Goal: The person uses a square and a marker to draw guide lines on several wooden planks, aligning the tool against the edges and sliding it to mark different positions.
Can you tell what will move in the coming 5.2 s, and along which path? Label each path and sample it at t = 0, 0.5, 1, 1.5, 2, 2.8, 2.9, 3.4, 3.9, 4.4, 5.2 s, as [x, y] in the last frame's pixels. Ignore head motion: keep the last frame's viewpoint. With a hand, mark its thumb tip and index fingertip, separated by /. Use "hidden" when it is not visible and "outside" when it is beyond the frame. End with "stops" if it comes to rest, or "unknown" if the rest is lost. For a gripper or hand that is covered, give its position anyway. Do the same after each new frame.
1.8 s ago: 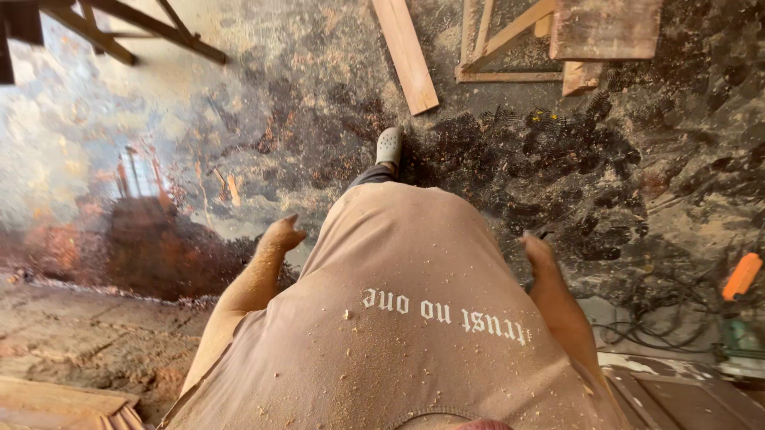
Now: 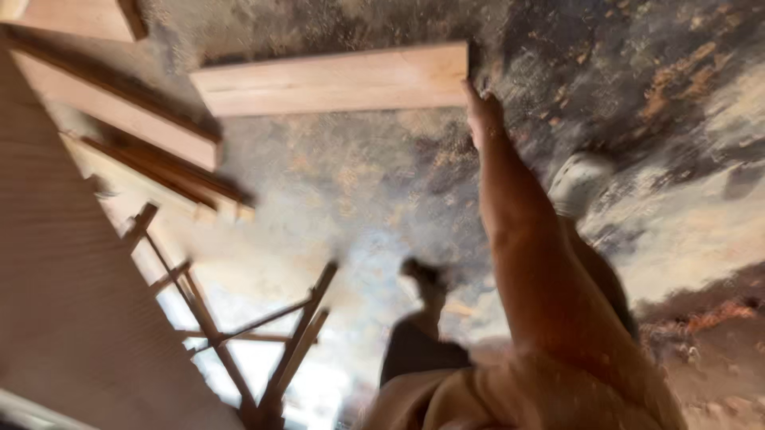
short reddish wooden plank: [337, 81] [341, 92] [325, 98] [401, 275] hidden hidden hidden hidden hidden hidden hidden
marker pen with black cap: hidden [478, 99] [439, 79] [553, 294] hidden hidden hidden hidden hidden hidden hidden
right hand: [464, 100]/[470, 117] [465, 90]/[460, 108] [410, 93]/[417, 85] [499, 301]/[554, 254] unknown

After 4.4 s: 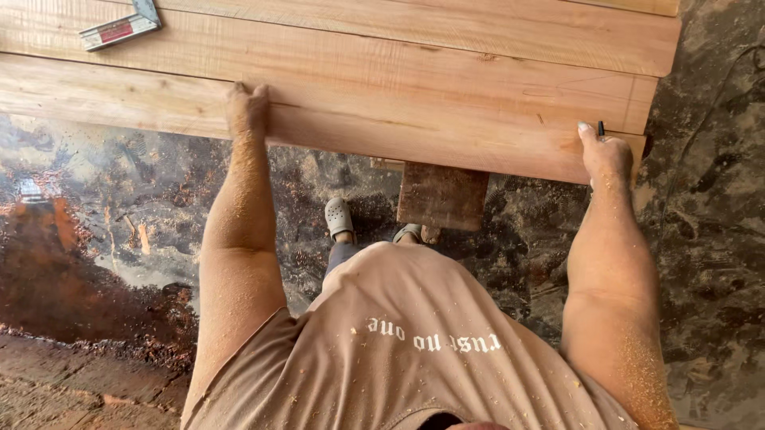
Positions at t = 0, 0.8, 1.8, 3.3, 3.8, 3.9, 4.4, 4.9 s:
short reddish wooden plank: [430, 129] [417, 114] [417, 116] [450, 133] [439, 122] [437, 121] [428, 118] [389, 78]
metal try square: [134, 19] [134, 19] [134, 19] outside outside stops
marker pen with black cap: [600, 130] [645, 143] [597, 147] [518, 219] [606, 172] [606, 161] [624, 149] [605, 78]
left hand: [260, 88]/[240, 83] [228, 87]/[218, 80] [253, 94]/[238, 84] [145, 46]/[143, 10] [266, 136]/[231, 100] [269, 128]/[235, 100] [254, 106]/[211, 85] [187, 46]/[175, 49]
right hand: [586, 126]/[592, 147] [633, 133]/[633, 141] [576, 143]/[588, 145] [504, 208]/[506, 212] [585, 161]/[597, 160] [595, 143]/[606, 142] [607, 138]/[605, 148] [590, 74]/[592, 74]

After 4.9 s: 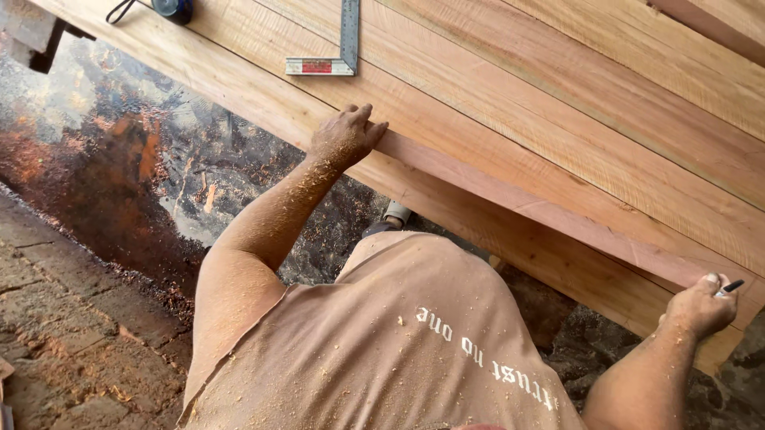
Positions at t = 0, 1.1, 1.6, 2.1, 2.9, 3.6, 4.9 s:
metal try square: [348, 43] [340, 1] [455, 16] [607, 206] [648, 240] stops
marker pen with black cap: [728, 288] hidden [699, 380] [730, 388] [716, 300] outside [721, 288]
left hand: [384, 125]/[367, 117] [352, 28]/[325, 4] [452, 38]/[446, 29] [573, 206]/[594, 195] [618, 237]/[630, 223] [619, 231]/[635, 221] [611, 231]/[633, 216]
right hand: [714, 278]/[714, 276] [630, 357]/[616, 355] [687, 353]/[682, 347] [718, 366]/[732, 360] [699, 304]/[712, 278] outside [690, 269]/[688, 273]

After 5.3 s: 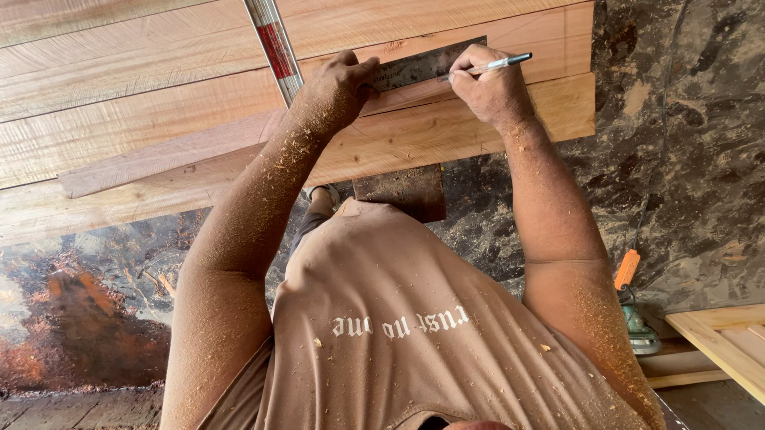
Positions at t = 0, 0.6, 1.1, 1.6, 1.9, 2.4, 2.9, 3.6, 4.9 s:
metal try square: [394, 74] [291, 45] [65, 71] [59, 93] outside [250, 68] [413, 50] [414, 52] [413, 27]
marker pen with black cap: [493, 64] [550, 112] [504, 168] [454, 150] [342, 166] [345, 159] [460, 97] [497, 115] [507, 127]
left hand: [374, 89]/[377, 61] [276, 70]/[267, 36] [51, 98]/[37, 86] [38, 114]/[23, 105] outside [230, 81]/[243, 78] [395, 148]/[423, 79] [397, 119]/[430, 87] [393, 117]/[426, 72]
right hand: [454, 72]/[455, 77] [515, 94]/[513, 90] [492, 145]/[495, 138] [436, 127]/[442, 118] [327, 134]/[321, 118] [315, 157]/[318, 159] [431, 99]/[424, 104] [482, 98]/[473, 90] [481, 112]/[478, 102]

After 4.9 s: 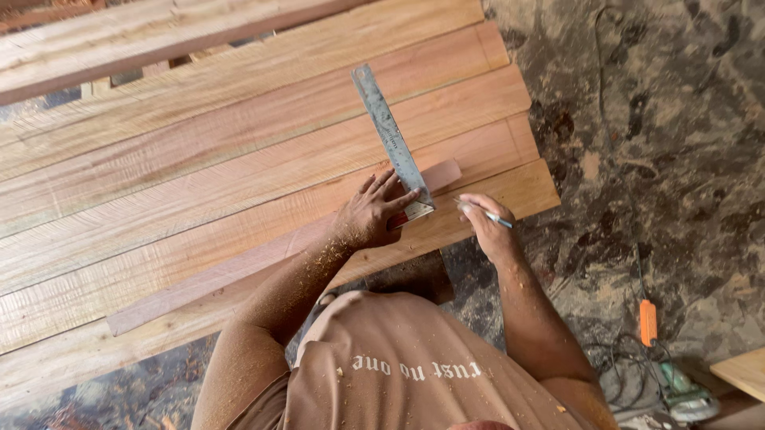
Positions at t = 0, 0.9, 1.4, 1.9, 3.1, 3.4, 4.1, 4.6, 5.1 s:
short reddish wooden plank: [285, 248] [275, 249] [301, 242] [314, 265] [351, 248] [362, 244] [368, 242] [371, 245] [369, 250]
metal try square: [399, 155] [63, 232] [80, 247] stops
marker pen with black cap: [490, 215] [435, 200] [430, 162] [461, 212] [486, 210] [490, 205] stops
left hand: [396, 222]/[416, 186] [97, 271]/[82, 241] [142, 278]/[134, 266] [179, 319]/[142, 317] [201, 287]/[182, 294] [210, 290]/[190, 299] [214, 287]/[184, 292] [211, 287]/[193, 300] [214, 287]/[188, 290]
right hand: [466, 207]/[461, 199] [413, 186]/[431, 170] [414, 164]/[433, 152] [436, 211]/[467, 189] [476, 201]/[490, 195] [480, 198]/[493, 195] [484, 193]/[493, 192] [481, 196]/[500, 194] [481, 196]/[500, 193]

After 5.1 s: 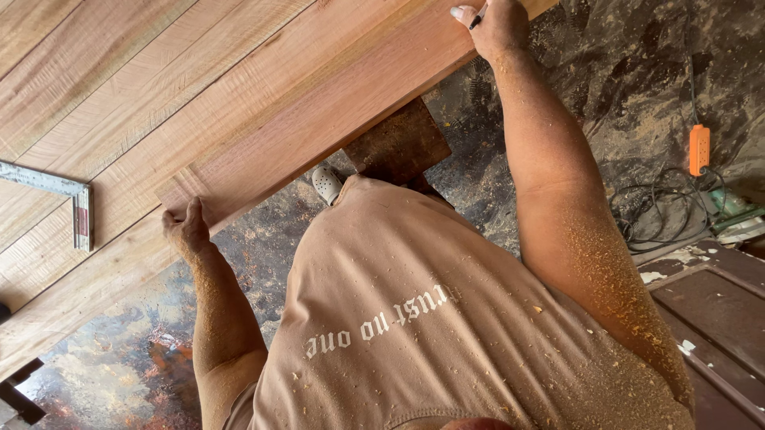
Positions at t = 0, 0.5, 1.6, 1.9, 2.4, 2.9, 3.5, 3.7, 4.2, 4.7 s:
short reddish wooden plank: [329, 110] [336, 110] [281, 144] [253, 181] [260, 183] [233, 214] [233, 214] [233, 214] [233, 214] hidden
marker pen with black cap: [478, 17] [475, 17] [499, 15] outside [512, 3] outside [469, 254] [485, 255] [547, 268] [545, 266]
left hand: [194, 194]/[172, 203] [188, 190]/[182, 210] [184, 218]/[163, 211] [207, 238]/[170, 215] [215, 231]/[183, 208] [201, 284]/[163, 275] [255, 310]/[237, 297] [233, 314]/[214, 306] [367, 327]/[353, 309] [368, 346]/[347, 336]
right hand: [459, 10]/outside [457, 10]/[476, 2] [471, 13]/outside [474, 3]/outside [481, 4]/outside [489, 4]/outside [460, 256]/[469, 250] [471, 256]/[478, 248] [531, 271]/[534, 266] [533, 269]/[533, 262]

